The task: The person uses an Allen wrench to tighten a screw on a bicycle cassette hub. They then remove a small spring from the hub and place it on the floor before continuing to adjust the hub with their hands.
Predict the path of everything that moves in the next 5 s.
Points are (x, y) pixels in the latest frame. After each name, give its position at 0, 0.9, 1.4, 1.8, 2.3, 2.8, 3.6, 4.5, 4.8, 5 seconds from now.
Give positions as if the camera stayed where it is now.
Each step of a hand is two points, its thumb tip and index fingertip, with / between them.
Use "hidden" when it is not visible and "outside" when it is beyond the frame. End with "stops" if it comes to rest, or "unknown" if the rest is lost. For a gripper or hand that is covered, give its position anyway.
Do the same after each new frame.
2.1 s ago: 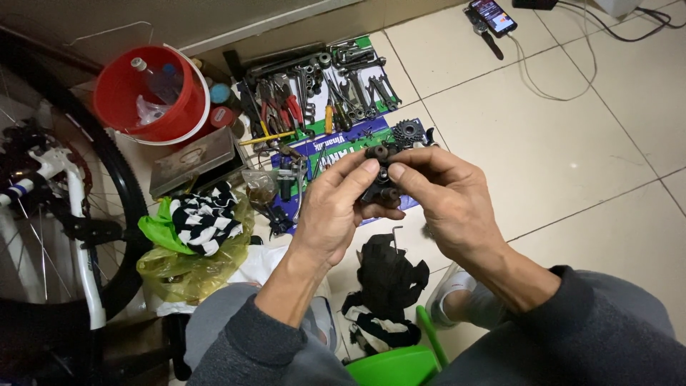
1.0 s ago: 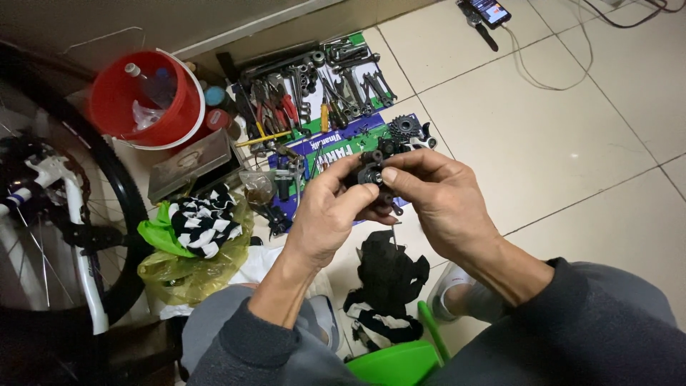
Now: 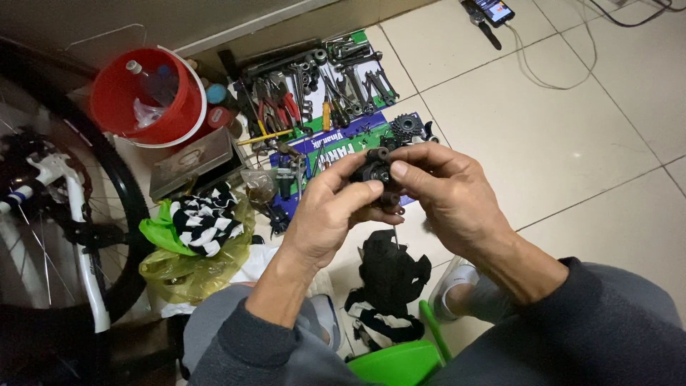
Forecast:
black bicycle brake caliper body: (379, 175) (382, 172) (379, 170) (378, 169) (373, 167) (371, 168) (367, 165) (363, 160) (368, 165) (371, 167)
left hand: (380, 183)/(387, 154) (362, 171)/(377, 153) (357, 166)/(376, 151) (355, 161)/(373, 149) (349, 159)/(369, 148) (360, 165)/(369, 145) (358, 165)/(368, 152) (352, 161)/(361, 147) (357, 168)/(365, 151) (359, 168)/(366, 150)
right hand: (393, 170)/(387, 160) (394, 169)/(392, 160) (395, 168)/(390, 153) (399, 170)/(393, 153) (405, 166)/(397, 155) (398, 173)/(391, 157) (393, 179)/(386, 159) (384, 188)/(383, 169) (383, 186)/(384, 176) (385, 187)/(386, 177)

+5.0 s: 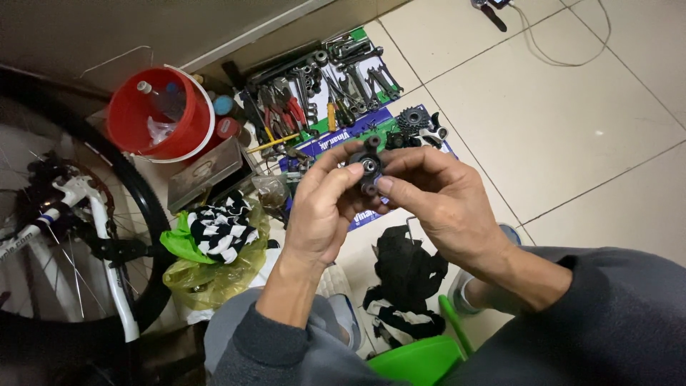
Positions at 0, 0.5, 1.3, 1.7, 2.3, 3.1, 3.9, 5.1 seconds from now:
black bicycle brake caliper body: (369, 166) (376, 169) (371, 170) (381, 181) (390, 196) stops
left hand: (358, 168)/(364, 149) (368, 172)/(372, 152) (381, 185)/(360, 157) (390, 193)/(386, 157) (398, 214)/(393, 181) (405, 220)/(394, 183) (410, 223)/(390, 189) (411, 219)/(400, 179)
right hand: (383, 186)/(384, 175) (388, 178)/(388, 167) (394, 176)/(393, 167) (405, 186)/(400, 175) (407, 201)/(404, 186) (410, 208)/(405, 186) (421, 199)/(413, 175) (421, 204)/(412, 184)

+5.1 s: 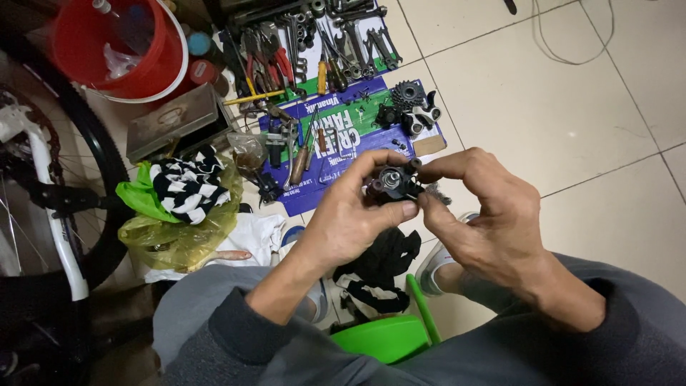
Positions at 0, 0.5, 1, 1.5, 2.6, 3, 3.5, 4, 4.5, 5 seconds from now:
black bicycle brake caliper body: (393, 182) (406, 181) (407, 184) (409, 188) (418, 182) (417, 183) (416, 185) (416, 188) stops
left hand: (414, 208)/(407, 162) (418, 210)/(408, 169) (423, 212)/(404, 174) (421, 218)/(406, 176) (412, 218)/(414, 172) (411, 218)/(411, 172) (409, 219)/(410, 173) (409, 221)/(412, 175) (405, 220)/(413, 178) (409, 225)/(415, 178)

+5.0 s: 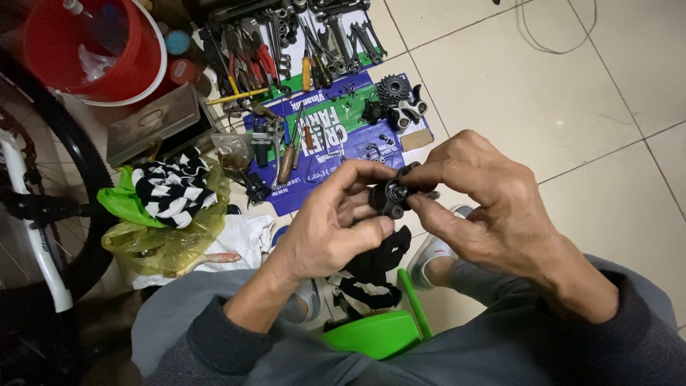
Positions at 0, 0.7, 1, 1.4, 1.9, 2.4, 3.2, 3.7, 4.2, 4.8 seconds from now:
black bicycle brake caliper body: (393, 194) (392, 196) (392, 191) (392, 190) (386, 193) (382, 189) (385, 191) (387, 191) (386, 190) (349, 151)
left hand: (388, 226)/(393, 179) (389, 228)/(393, 181) (384, 225)/(392, 177) (378, 203)/(387, 174) (381, 196)/(381, 179) (378, 196)/(376, 177) (375, 201)/(380, 180) (376, 203)/(381, 181) (378, 202)/(381, 180) (339, 160)/(339, 133)
right hand: (412, 197)/(403, 175) (405, 206)/(398, 184) (405, 206)/(398, 176) (402, 206)/(395, 180) (399, 209)/(394, 176) (397, 205)/(400, 178) (399, 207)/(404, 181) (398, 208)/(404, 183) (398, 206)/(402, 181) (401, 164)/(398, 146)

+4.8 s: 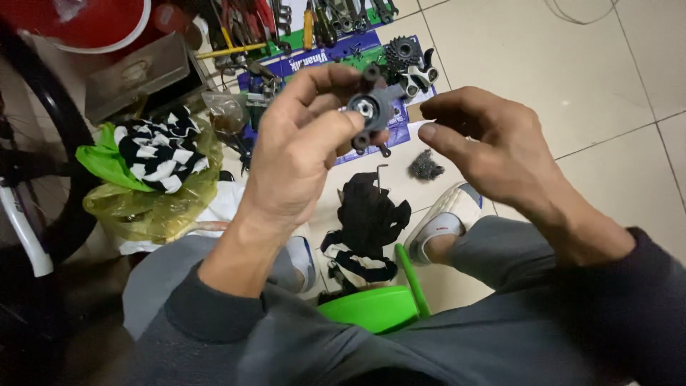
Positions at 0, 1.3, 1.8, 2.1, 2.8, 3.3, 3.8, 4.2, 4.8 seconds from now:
black bicycle brake caliper body: (370, 108) (299, 96) (295, 91) (289, 82) (310, 71) (337, 79) (351, 82) (360, 89) (365, 88)
small black cap: hidden hidden hidden hidden (403, 50) (367, 66) (363, 86) (377, 73) (379, 74)
left hand: (358, 118)/(358, 86) (289, 104)/(285, 72) (286, 98)/(282, 69) (283, 90)/(284, 68) (302, 89)/(292, 38) (330, 87)/(337, 65) (342, 91)/(349, 69) (356, 96)/(365, 74) (354, 97)/(367, 74)
right hand: (424, 129)/(420, 109) (382, 154)/(393, 147) (358, 157)/(359, 147) (358, 152)/(362, 151) (403, 72)/(415, 32) (369, 115)/(368, 69) (370, 114)/(369, 71) (382, 95)/(388, 57) (382, 96)/(387, 60)

